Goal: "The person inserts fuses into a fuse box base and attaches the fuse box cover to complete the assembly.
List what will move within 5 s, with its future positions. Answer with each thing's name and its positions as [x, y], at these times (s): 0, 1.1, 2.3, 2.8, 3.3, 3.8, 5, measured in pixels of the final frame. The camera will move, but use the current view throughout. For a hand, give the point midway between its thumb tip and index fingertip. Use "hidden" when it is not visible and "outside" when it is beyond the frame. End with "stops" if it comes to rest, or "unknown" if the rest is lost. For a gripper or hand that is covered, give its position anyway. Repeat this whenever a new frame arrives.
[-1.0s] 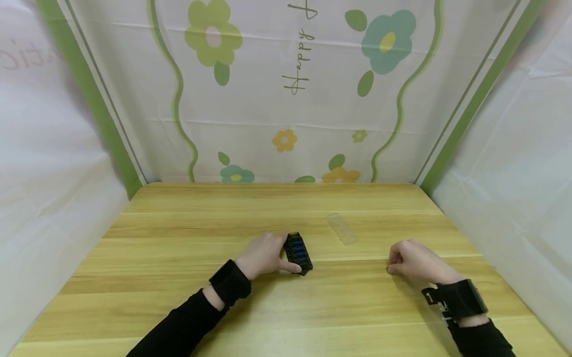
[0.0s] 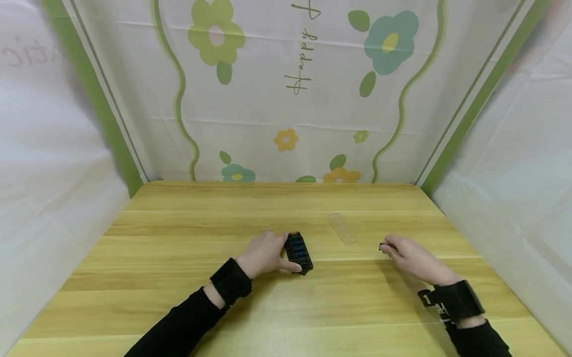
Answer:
small blade fuse: [381, 246] [365, 247] [312, 245] [301, 251] [302, 256] [302, 256] hidden
right hand: [386, 253] [368, 253] [312, 252] [301, 259] [302, 261] [302, 262] [307, 262]

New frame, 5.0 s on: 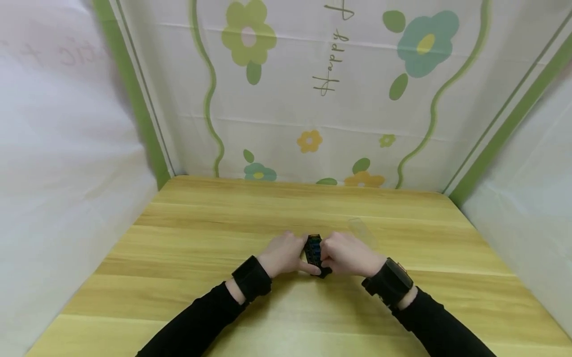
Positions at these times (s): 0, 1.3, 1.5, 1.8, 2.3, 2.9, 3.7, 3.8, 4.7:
right hand: [329, 266] [329, 260] [327, 264] [322, 266] [323, 263] [330, 263] [323, 262] [328, 262] [340, 237]

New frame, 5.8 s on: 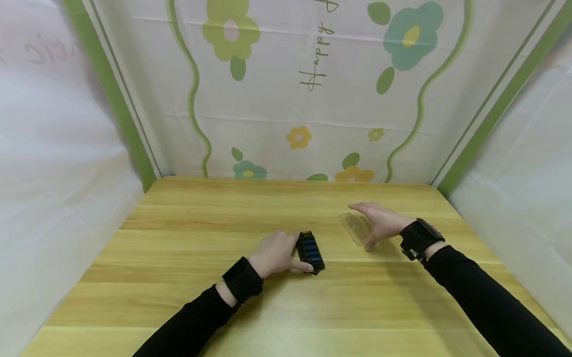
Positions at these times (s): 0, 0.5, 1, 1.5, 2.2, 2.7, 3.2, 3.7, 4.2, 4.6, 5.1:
clear plastic fuse box cover: [355, 229] [355, 229] [356, 228] [354, 229] [349, 230] [349, 230] [346, 228] [342, 232] [333, 233] [329, 237] [323, 239]
left hand: [307, 254] [307, 253] [307, 253] [307, 254] [307, 254] [308, 252] [311, 233] [313, 235] [313, 234] [312, 239] [311, 241]
right hand: [359, 228] [358, 229] [356, 230] [351, 231] [348, 230] [347, 231] [341, 229] [330, 232] [320, 234] [317, 238] [312, 241]

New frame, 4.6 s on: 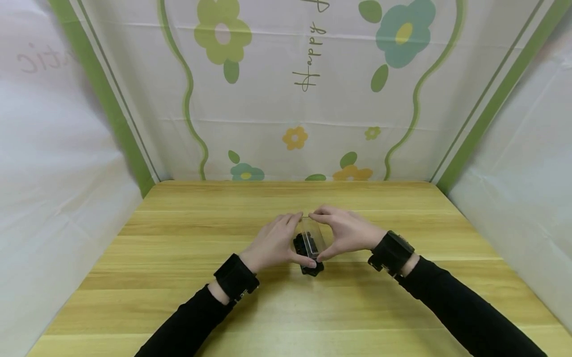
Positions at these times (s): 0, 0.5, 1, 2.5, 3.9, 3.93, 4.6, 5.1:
clear plastic fuse box cover: [313, 237] [309, 240] [309, 244] [308, 248] stops
right hand: [313, 239] [309, 242] [313, 245] [311, 248] stops

